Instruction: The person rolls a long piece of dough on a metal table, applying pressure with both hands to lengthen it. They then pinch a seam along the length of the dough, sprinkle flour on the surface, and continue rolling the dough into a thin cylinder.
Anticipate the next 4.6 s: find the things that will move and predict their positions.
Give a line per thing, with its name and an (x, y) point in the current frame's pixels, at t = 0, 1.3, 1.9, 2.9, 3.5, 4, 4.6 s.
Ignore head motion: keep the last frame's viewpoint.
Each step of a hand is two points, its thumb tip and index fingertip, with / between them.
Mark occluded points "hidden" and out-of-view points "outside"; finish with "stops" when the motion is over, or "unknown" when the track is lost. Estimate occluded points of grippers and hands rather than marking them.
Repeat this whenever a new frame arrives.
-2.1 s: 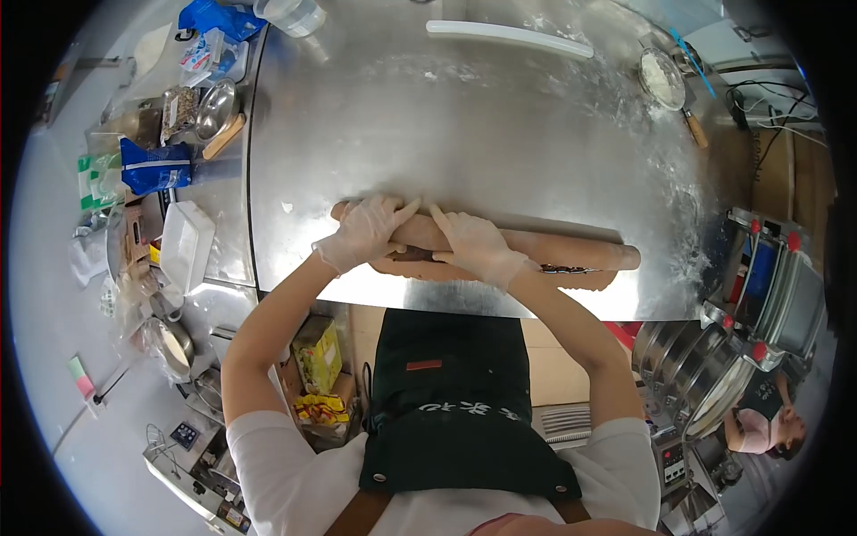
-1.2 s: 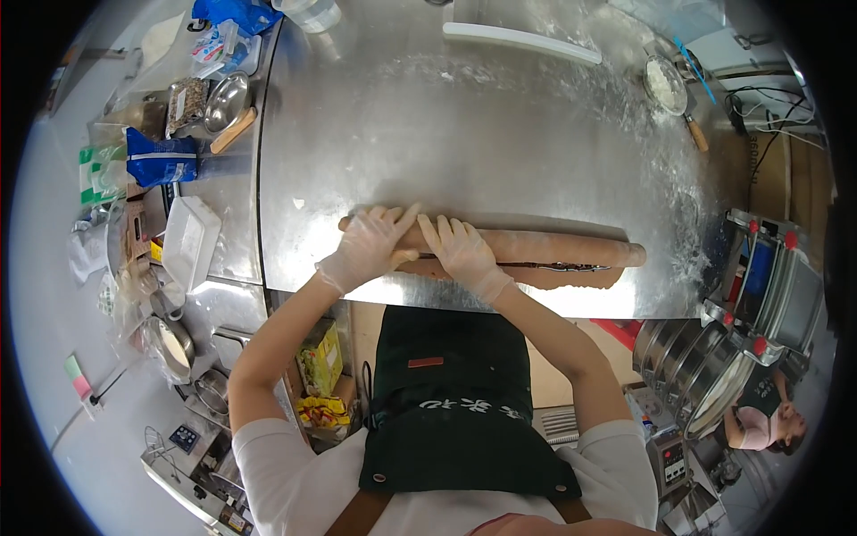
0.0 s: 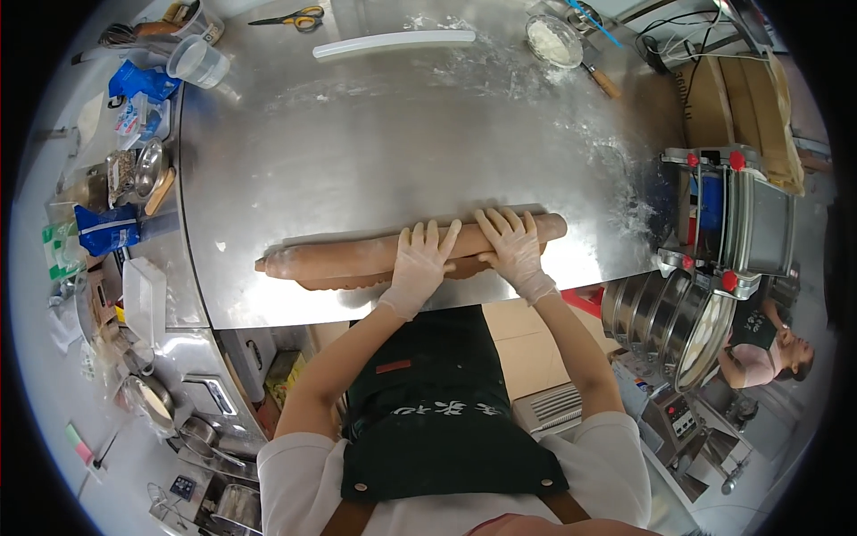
long brown dough roll: (415, 251) (411, 249) (399, 256) (416, 254) (424, 253) (437, 247) (416, 249)
left hand: (449, 266)/(452, 221) (383, 279)/(373, 226) (335, 241)/(326, 217) (457, 226)/(444, 198) (515, 221)/(510, 195) (468, 236)/(469, 214) (511, 300)/(512, 272)
right hand: (478, 260)/(477, 214) (406, 277)/(398, 229) (332, 245)/(342, 231) (487, 214)/(493, 194) (524, 210)/(526, 187) (546, 227)/(543, 207) (521, 284)/(515, 264)

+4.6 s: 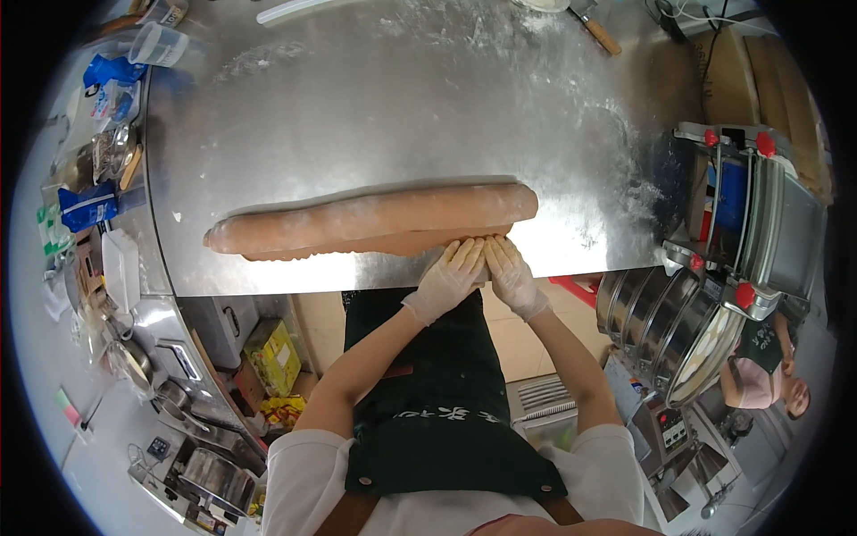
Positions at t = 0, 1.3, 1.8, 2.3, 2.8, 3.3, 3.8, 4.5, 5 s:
long brown dough roll: (372, 218) (367, 217) (367, 221) (364, 221) (363, 223) stops
left hand: (479, 283)/(481, 250) (430, 292)/(430, 260) (397, 294)/(394, 259) (375, 289)/(368, 256) (363, 292)/(356, 258) (353, 290)/(344, 257) (326, 293)/(316, 264) (298, 292)/(283, 257) (288, 290)/(263, 244)
right hand: (492, 264)/(485, 242) (431, 272)/(422, 247) (403, 274)/(391, 250) (380, 277)/(368, 253) (364, 274)/(351, 251) (355, 273)/(339, 252) (324, 280)/(311, 257) (292, 281)/(277, 259) (302, 289)/(287, 267)

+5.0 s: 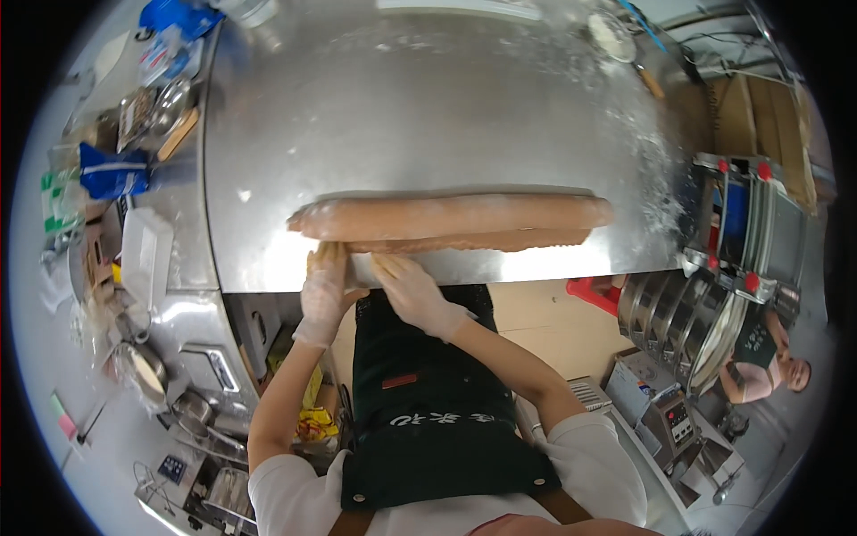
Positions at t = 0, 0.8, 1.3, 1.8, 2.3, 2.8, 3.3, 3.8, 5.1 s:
long brown dough roll: (451, 218) (470, 221) (468, 230) (465, 231) (459, 232) (450, 234) (447, 233) (449, 235) (459, 246)
left hand: (360, 288)/(342, 236) (498, 246)/(506, 191) (541, 255)/(553, 200) (514, 260)/(525, 189) (438, 250)/(451, 175) (408, 250)/(413, 196) (382, 251)/(390, 188) (357, 251)/(368, 190) (464, 269)/(472, 210)
right hand: (389, 285)/(374, 261) (557, 238)/(555, 190) (558, 249)/(563, 208) (563, 246)/(567, 215) (473, 262)/(464, 209) (448, 252)/(444, 206) (427, 253)/(415, 200) (403, 250)/(389, 202) (498, 256)/(498, 219)

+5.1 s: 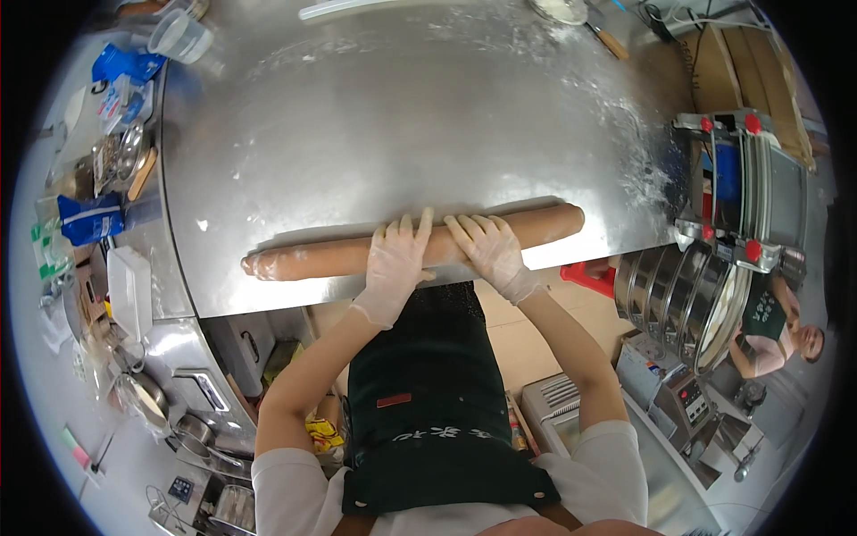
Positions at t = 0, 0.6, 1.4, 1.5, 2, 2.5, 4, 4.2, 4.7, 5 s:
long brown dough roll: (418, 248) (422, 248) (427, 247) (423, 250) (420, 257) (421, 261) (412, 279) (415, 278) (395, 152) (404, 154)
left hand: (428, 271)/(425, 208) (490, 263)/(498, 205) (366, 281)/(383, 203) (373, 287)/(378, 215) (414, 280)/(407, 216) (460, 284)/(464, 227) (301, 297)/(316, 253) (294, 286)/(318, 251) (272, 215)/(272, 169) (359, 200)/(337, 128)
right hand: (463, 253)/(453, 215) (518, 261)/(507, 206) (516, 264)/(497, 199) (511, 265)/(492, 210) (497, 273)/(498, 208) (471, 282)/(474, 227) (541, 265)/(537, 234) (575, 252)/(561, 232) (553, 160)/(536, 133) (523, 184)/(536, 121)

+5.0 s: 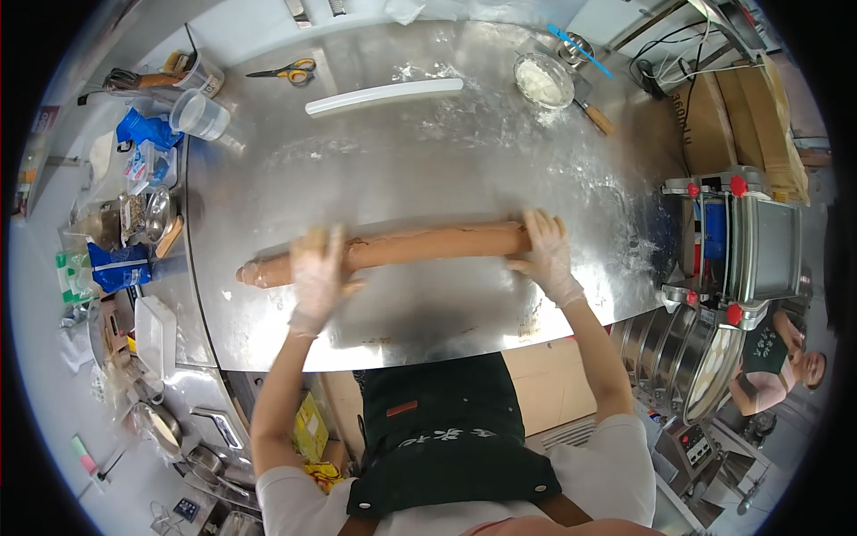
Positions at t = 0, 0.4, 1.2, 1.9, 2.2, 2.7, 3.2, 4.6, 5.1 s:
long brown dough roll: (399, 247) (410, 249) (418, 256) (409, 260) (410, 259) (410, 258) (411, 258) (402, 261) (401, 261)
left hand: (361, 285)/(340, 226) (489, 270)/(490, 213) (518, 266)/(514, 223) (517, 272)/(512, 217) (522, 266)/(516, 211) (515, 269)/(527, 228) (494, 274)/(487, 225) (469, 279)/(458, 225) (462, 271)/(459, 229)
right hand: (508, 266)/(519, 209) (532, 260)/(536, 209) (531, 255)/(530, 230) (523, 250)/(521, 237) (527, 242)/(520, 234) (542, 261)/(540, 237) (508, 258)/(501, 232) (484, 250)/(482, 240) (478, 255)/(476, 240)

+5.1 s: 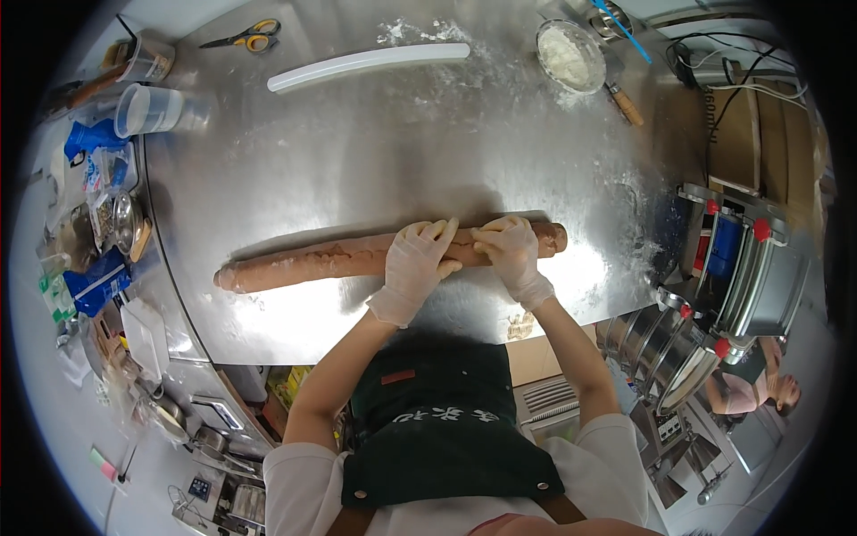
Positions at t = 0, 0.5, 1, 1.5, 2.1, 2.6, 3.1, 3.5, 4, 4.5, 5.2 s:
long brown dough roll: (390, 253) (389, 252) (387, 252) (386, 252) (381, 253) (379, 254) (375, 255) (370, 257) (364, 260) stops
left hand: (456, 265)/(456, 222) (426, 269)/(411, 214) (429, 269)/(415, 218) (424, 265)/(418, 222) (407, 248)/(410, 221) (389, 257)/(390, 232) (359, 263)/(364, 229) (354, 253)/(351, 223) (334, 270)/(329, 235) (337, 271)/(328, 244) (319, 275)/(315, 252)
right hand: (475, 248)/(474, 232) (456, 244)/(455, 230) (445, 239)/(441, 226) (429, 247)/(426, 235) (415, 245)/(412, 234) (396, 249)/(393, 241) (377, 249)/(375, 237) (369, 252)/(366, 240) (354, 260)/(345, 239) (348, 266)/(342, 247) (338, 268)/(332, 253)

